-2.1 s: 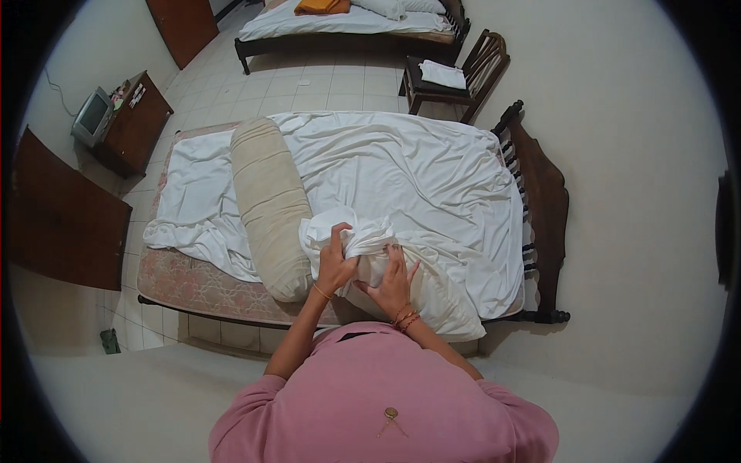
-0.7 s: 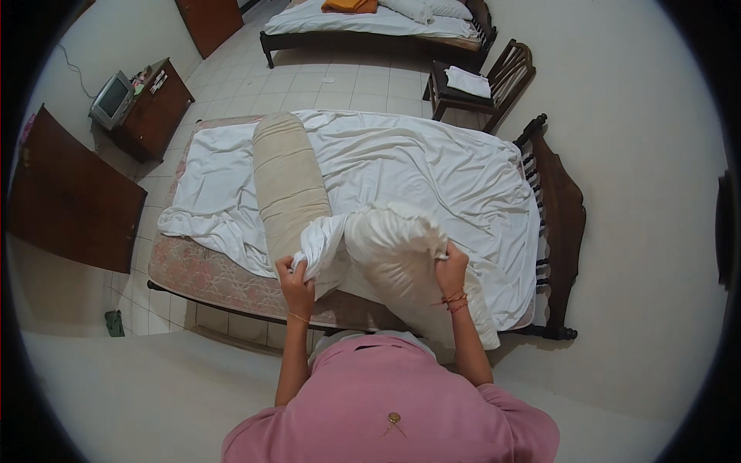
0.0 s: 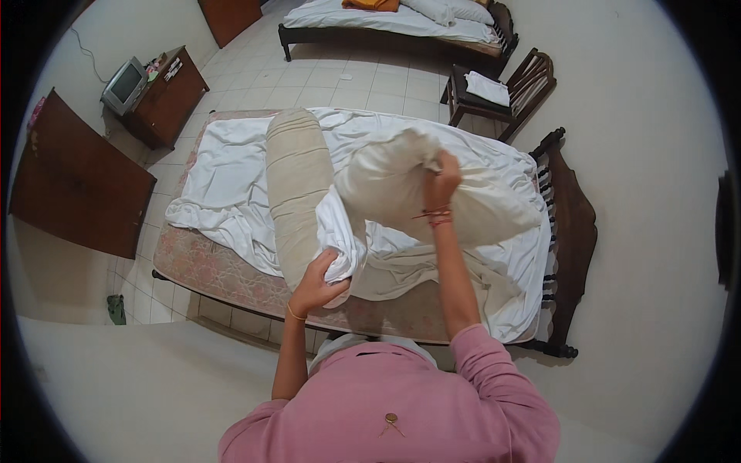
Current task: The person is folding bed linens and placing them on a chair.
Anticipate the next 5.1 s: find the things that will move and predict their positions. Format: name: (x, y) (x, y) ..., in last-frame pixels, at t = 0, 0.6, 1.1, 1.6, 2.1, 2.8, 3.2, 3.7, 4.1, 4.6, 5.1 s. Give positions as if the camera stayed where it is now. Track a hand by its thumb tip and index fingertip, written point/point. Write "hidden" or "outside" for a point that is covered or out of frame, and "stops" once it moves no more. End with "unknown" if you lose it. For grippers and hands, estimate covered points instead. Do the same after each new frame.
white pillowcase: (340, 241) (360, 293) (350, 240) (365, 264) (388, 262) (437, 312) (427, 301) (382, 302) (388, 278) (375, 286) (392, 291)
cream rectangular pillow: (431, 191) (385, 206) (385, 167) stops
left hand: (349, 282)/(344, 265) (355, 290)/(352, 280) (355, 251)/(345, 234) (361, 283)/(363, 266) (344, 265)/(325, 247) (402, 301)/(395, 290) (412, 285)/(419, 260) (380, 291)/(382, 258) (340, 282)/(337, 279) (285, 245)/(278, 245) (283, 249)/(278, 248)
right hand: (432, 159)/(436, 150) (364, 198)/(363, 181) (366, 234)/(355, 217) (384, 263)/(384, 254) (417, 281)/(434, 263) (480, 295)/(493, 300) (436, 314)/(474, 276) (407, 330)/(411, 334) (457, 277)/(451, 274) (439, 309)/(447, 305) (489, 294)/(496, 288)

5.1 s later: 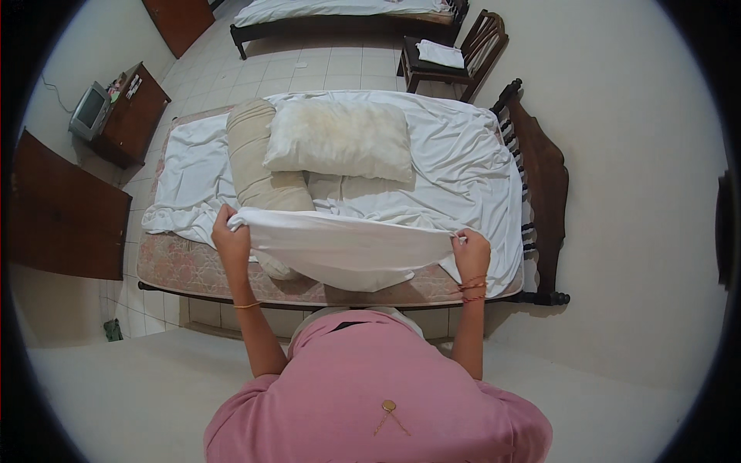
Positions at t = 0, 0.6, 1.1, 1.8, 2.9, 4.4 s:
white pillowcase: (350, 247) (358, 240) (362, 210) (367, 189) (377, 273) (374, 249)
left hand: (239, 220)/(234, 220) (208, 209)/(208, 217) (214, 193)/(208, 204) (233, 151)/(245, 133) (248, 292)/(253, 285) (322, 271)/(314, 270)
right hand: (456, 240)/(463, 233) (491, 233)/(491, 220) (545, 222)/(546, 200) (518, 173)/(524, 154) (502, 302)/(507, 294) (429, 257)/(441, 261)

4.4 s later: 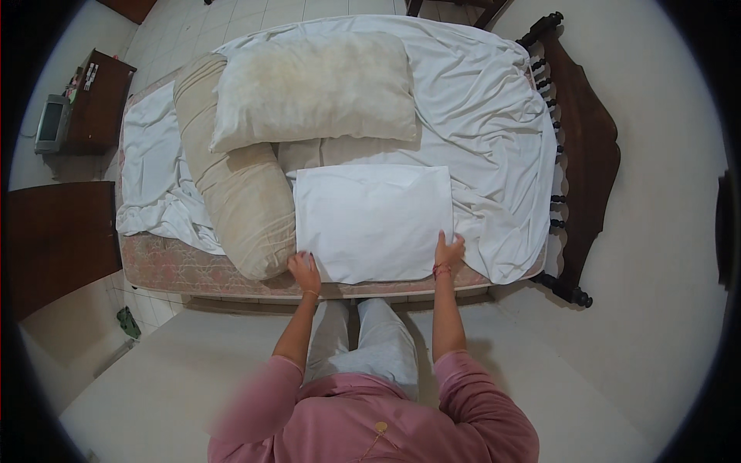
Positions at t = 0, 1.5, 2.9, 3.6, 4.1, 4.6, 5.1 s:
white pillowcase: (374, 223) (424, 219) (402, 255) (391, 279) (306, 278) (182, 284) (160, 283)
left hand: (312, 255)/(303, 254) (429, 283)/(431, 263) (382, 248)/(390, 251) (294, 250)/(335, 259) (248, 301)/(258, 290) (158, 302)/(161, 282) (155, 310)/(150, 294)
right hand: (442, 232)/(456, 235) (451, 227)/(457, 214) (440, 254)/(424, 255) (458, 263)/(452, 237) (381, 277)/(389, 229) (208, 293)/(229, 216) (168, 264)/(167, 195)

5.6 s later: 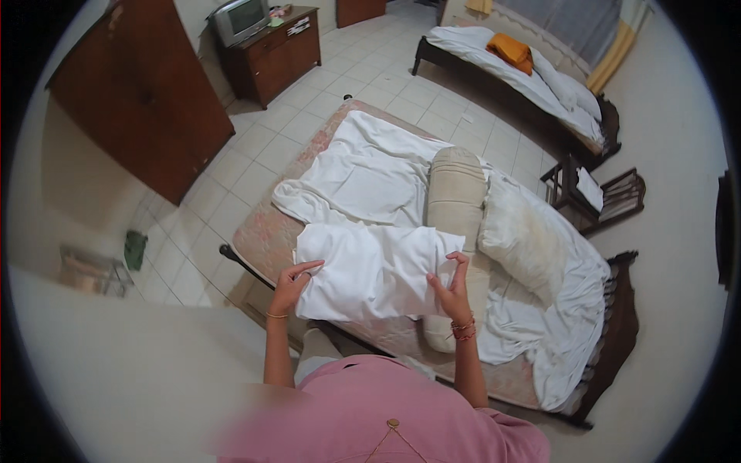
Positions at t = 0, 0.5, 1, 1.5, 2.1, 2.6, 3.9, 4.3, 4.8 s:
white pillowcase: (376, 272) (313, 226) (271, 218) (214, 182) (201, 173) (193, 145) (247, 55) (298, 30) (363, 16)
left hand: (310, 280)/(321, 264) (264, 228)/(267, 206) (228, 228)/(228, 208) (185, 187)/(189, 172) (176, 176)/(183, 170) (175, 147)/(181, 138) (230, 53)/(236, 51) (281, 30)/(286, 30) (355, 10)/(361, 12)
right hand: (431, 279)/(449, 256) (367, 243)/(364, 235) (314, 228)/(313, 218) (250, 192)/(251, 186) (232, 171)/(233, 169) (209, 150)/(211, 148) (265, 55)/(269, 53) (313, 29)/(318, 27) (369, 19)/(374, 20)

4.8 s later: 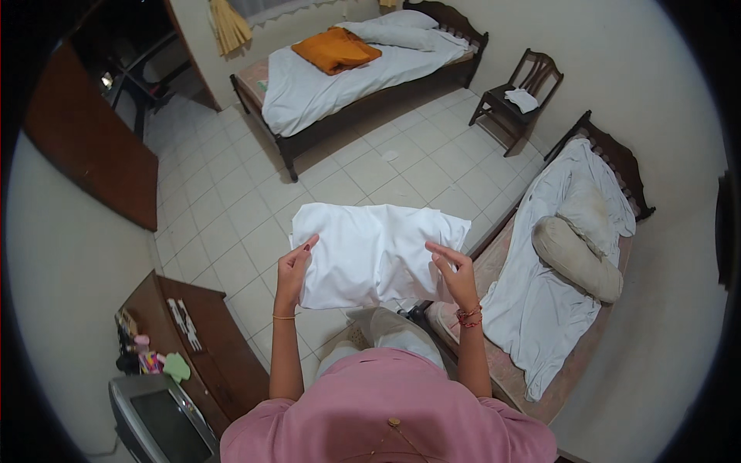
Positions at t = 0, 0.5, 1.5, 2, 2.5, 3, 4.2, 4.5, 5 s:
white pillowcase: (377, 255) (427, 159) (533, 104) (552, 100) (554, 86) (545, 81) (517, 112) (520, 107) (529, 101)
left hand: (308, 249)/(315, 240) (377, 142)/(380, 132) (505, 77)/(509, 81) (531, 81)/(531, 81) (536, 74)/(535, 71) (532, 75)/(529, 73) (515, 124)/(504, 119) (530, 118)/(523, 115) (536, 106)/(533, 105)
right hand: (435, 258)/(431, 246) (478, 174)/(480, 165) (562, 124)/(560, 121) (577, 113)/(574, 110) (573, 94)/(572, 90) (559, 85)/(556, 80) (533, 110)/(529, 103) (541, 117)/(538, 112) (537, 105)/(532, 105)

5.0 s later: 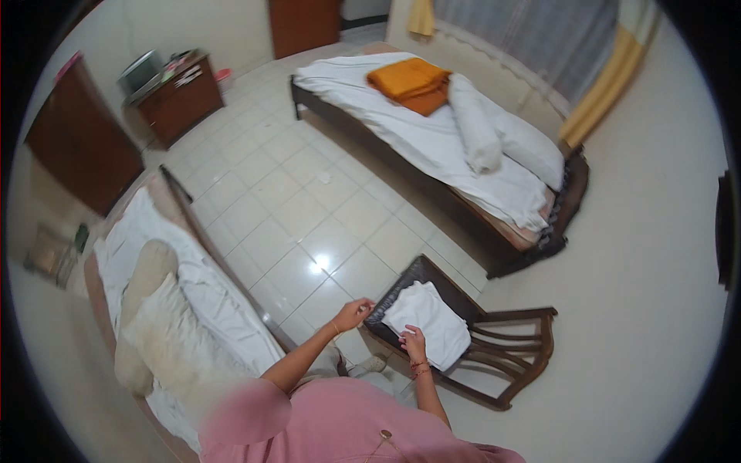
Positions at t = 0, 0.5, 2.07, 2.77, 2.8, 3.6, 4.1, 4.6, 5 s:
cream rectangular pillow: (179, 347) (179, 347) (179, 347) (179, 347) (179, 347) (179, 347) (179, 347) (182, 350) (155, 320)
left hand: (370, 309)/(373, 304) (234, 287)/(237, 279) (161, 188)/(161, 185) (181, 219)/(179, 224) (184, 220)/(181, 224) (199, 311)/(198, 315) (200, 290)/(200, 291) (198, 296)/(198, 297) (188, 295)/(188, 291)
right hand: (404, 333)/(405, 326) (321, 269)/(317, 263) (189, 149)/(187, 151) (147, 191)/(146, 196) (146, 194)/(145, 200) (164, 312)/(160, 317) (179, 317)/(174, 313) (176, 307)/(179, 301) (150, 272)/(153, 268)

